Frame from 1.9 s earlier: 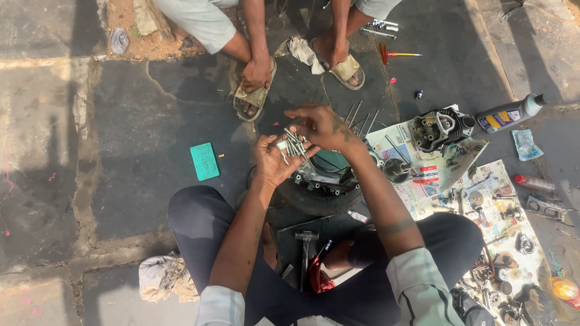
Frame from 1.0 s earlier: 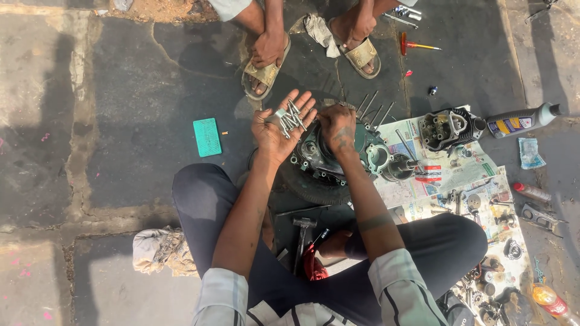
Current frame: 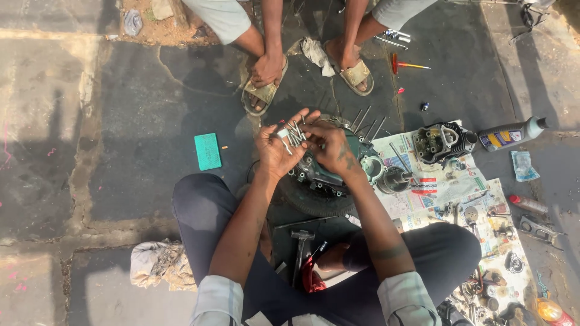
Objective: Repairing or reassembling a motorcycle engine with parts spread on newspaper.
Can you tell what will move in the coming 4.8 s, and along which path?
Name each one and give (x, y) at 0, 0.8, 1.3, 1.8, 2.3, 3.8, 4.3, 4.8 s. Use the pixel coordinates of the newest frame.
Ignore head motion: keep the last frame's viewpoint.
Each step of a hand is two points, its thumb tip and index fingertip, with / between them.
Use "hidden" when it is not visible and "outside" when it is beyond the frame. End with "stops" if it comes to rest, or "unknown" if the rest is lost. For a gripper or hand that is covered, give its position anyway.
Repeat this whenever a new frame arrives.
bunch of silver bolts: (295, 135) (276, 120) (280, 124) (277, 156) (281, 155) (306, 163) (310, 172) (275, 150)
flat silver metal bracket: (283, 135) (263, 122) (267, 126) (262, 157) (268, 159) (286, 164) (291, 177) (261, 154)
left hand: (271, 123)/(307, 107) (250, 115)/(276, 90) (257, 120)/(283, 98) (251, 151)/(280, 123) (255, 152)/(281, 125) (281, 158)/(317, 129) (290, 166)/(324, 142) (256, 143)/(283, 119)
right hand: (306, 144)/(301, 126) (303, 148)/(307, 146) (293, 162)/(298, 150) (296, 150)/(297, 141) (306, 177)/(308, 173) (329, 171)/(333, 161) (325, 172)/(323, 165) (319, 145)/(314, 141)

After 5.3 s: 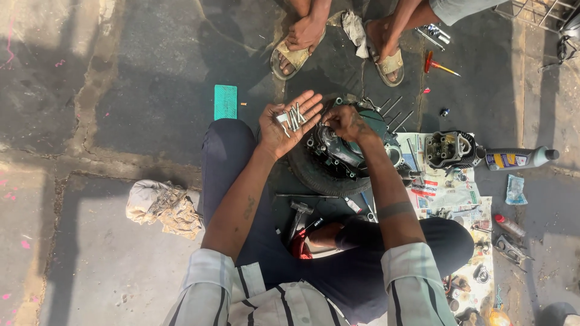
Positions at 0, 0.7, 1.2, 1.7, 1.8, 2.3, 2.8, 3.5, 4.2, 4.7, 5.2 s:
bunch of silver bolts: (295, 118) (302, 126) (321, 152) (311, 138) (309, 136) (311, 136) (315, 138) (315, 137) (308, 137) (312, 140) (317, 141)
flat silver metal bracket: (282, 119) (286, 126) (302, 152) (294, 139) (291, 136) (294, 136) (299, 138) (297, 138) (293, 136) (298, 139) (303, 138)
left hand: (280, 104)/(312, 92) (287, 112)/(320, 101) (309, 136)/(344, 131) (298, 123)/(328, 112) (296, 122)/(326, 109) (300, 122)/(328, 112) (303, 122)/(332, 115) (302, 120)/(333, 111) (299, 119)/(329, 114) (303, 122)/(333, 119) (308, 122)/(338, 120)
right hand: (331, 125)/(324, 122) (338, 111)/(337, 106) (333, 165)/(331, 150) (349, 166)/(348, 161) (344, 174)/(343, 170) (333, 165)/(331, 165) (329, 167)/(329, 169) (319, 170)/(321, 165) (315, 167)/(319, 159) (315, 169)/(318, 160) (327, 167)/(326, 162)

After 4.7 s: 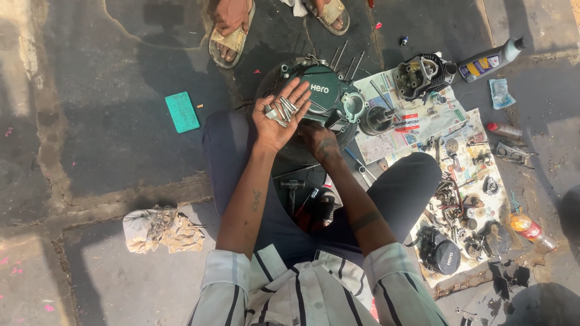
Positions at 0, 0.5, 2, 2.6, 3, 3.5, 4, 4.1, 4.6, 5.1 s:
bunch of silver bolts: (285, 110) (290, 109) (302, 111) (316, 125) (318, 130) (297, 108) (285, 106) (285, 106) (287, 106) (309, 120)
flat silver metal bracket: (272, 114) (275, 112) (283, 115) (295, 127) (295, 132) (278, 118) (267, 115) (267, 116) (269, 115) (291, 122)
left hand: (269, 96)/(298, 80) (274, 93)/(303, 79) (284, 98)/(318, 84) (296, 109)/(334, 100) (297, 113)/(335, 110) (279, 97)/(313, 86) (265, 95)/(300, 78) (265, 95)/(300, 79) (268, 95)/(302, 79) (293, 102)/(329, 99)
right hand: (302, 135)/(302, 125) (312, 129)/(309, 124) (330, 131)/(331, 126) (322, 142)/(326, 120) (328, 144)/(334, 116) (334, 122)/(335, 114) (309, 133)/(310, 129) (308, 134)/(310, 129) (316, 131)/(319, 117) (330, 129)/(329, 120)

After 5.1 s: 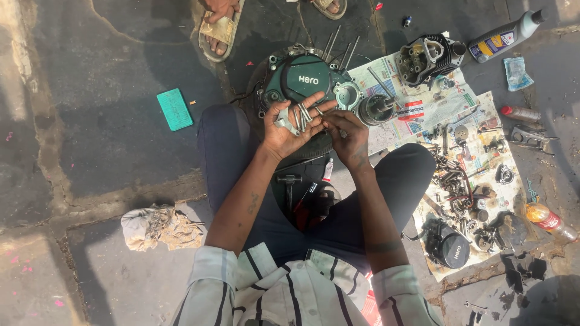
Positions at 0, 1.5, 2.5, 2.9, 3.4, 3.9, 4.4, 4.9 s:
bunch of silver bolts: (302, 118) (296, 112) (298, 114) (299, 114) (299, 115) (308, 123) (309, 127) (297, 107)
flat silver metal bracket: (284, 120) (281, 115) (282, 118) (284, 118) (284, 119) (292, 124) (296, 128) (278, 116)
left hand: (284, 100)/(323, 93) (282, 97)/(316, 87) (283, 99)/(318, 86) (284, 98)/(320, 86) (282, 101)/(318, 91) (294, 106)/(330, 101) (298, 109)/(329, 108) (277, 97)/(311, 85)
right hand: (324, 126)/(323, 117) (355, 114)/(353, 115) (333, 131)/(329, 133) (323, 134)/(319, 130) (330, 126)/(332, 120) (319, 134)/(313, 124) (316, 130)/(319, 123) (322, 136)/(322, 133)

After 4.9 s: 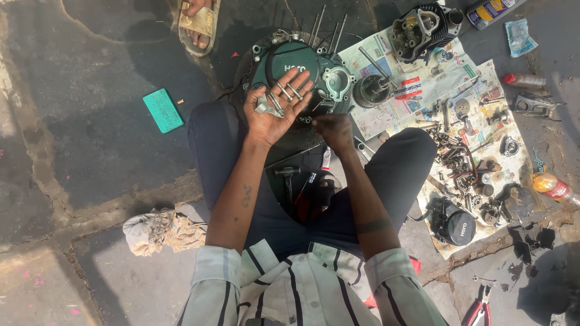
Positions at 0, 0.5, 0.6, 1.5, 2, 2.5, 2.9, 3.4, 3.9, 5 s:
bunch of silver bolts: (284, 95) (286, 95) (288, 96) (315, 118) (323, 108) (319, 96) (319, 96) (319, 99) (322, 104) (310, 100)
flat silver metal bracket: (265, 106) (267, 106) (270, 107) (296, 123) (306, 112) (302, 102) (301, 103) (299, 104) (302, 110) (294, 111)
left hand: (261, 86)/(297, 70) (265, 86)/(300, 70) (267, 86)/(301, 71) (298, 102)/(327, 96) (308, 91)/(337, 87) (302, 82)/(330, 73) (302, 81)/(331, 73) (301, 84)/(332, 75) (303, 88)/(335, 78) (294, 91)/(326, 80)
right hand: (315, 122)/(315, 119) (310, 114)/(313, 118) (306, 116)/(311, 120) (332, 126)/(327, 113) (363, 101)/(362, 101) (364, 99)/(365, 99) (352, 104)/(353, 103) (351, 101)/(350, 100) (332, 123)/(333, 112) (369, 86)/(367, 83)

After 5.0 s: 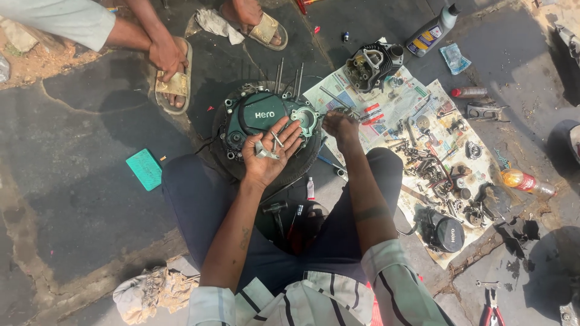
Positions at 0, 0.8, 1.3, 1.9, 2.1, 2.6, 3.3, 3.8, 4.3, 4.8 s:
flat silver metal bracket: (264, 151) (272, 149) (275, 154) (273, 125) (288, 112) (301, 88) (295, 91) stops
left hand: (259, 134)/(288, 118) (267, 133)/(295, 121) (270, 135)/(298, 124) (246, 113)/(274, 99) (268, 99)/(290, 87) (293, 86)/(294, 81) (284, 95)/(283, 90) stops
right hand: (331, 116)/(329, 113) (296, 154)/(292, 139) (289, 154)/(285, 143) (297, 126)/(295, 127) (293, 122)/(292, 122) (310, 93)/(310, 93) (323, 88)/(320, 80) (319, 99)/(317, 96) (315, 102)/(314, 98) (309, 104)/(307, 99)

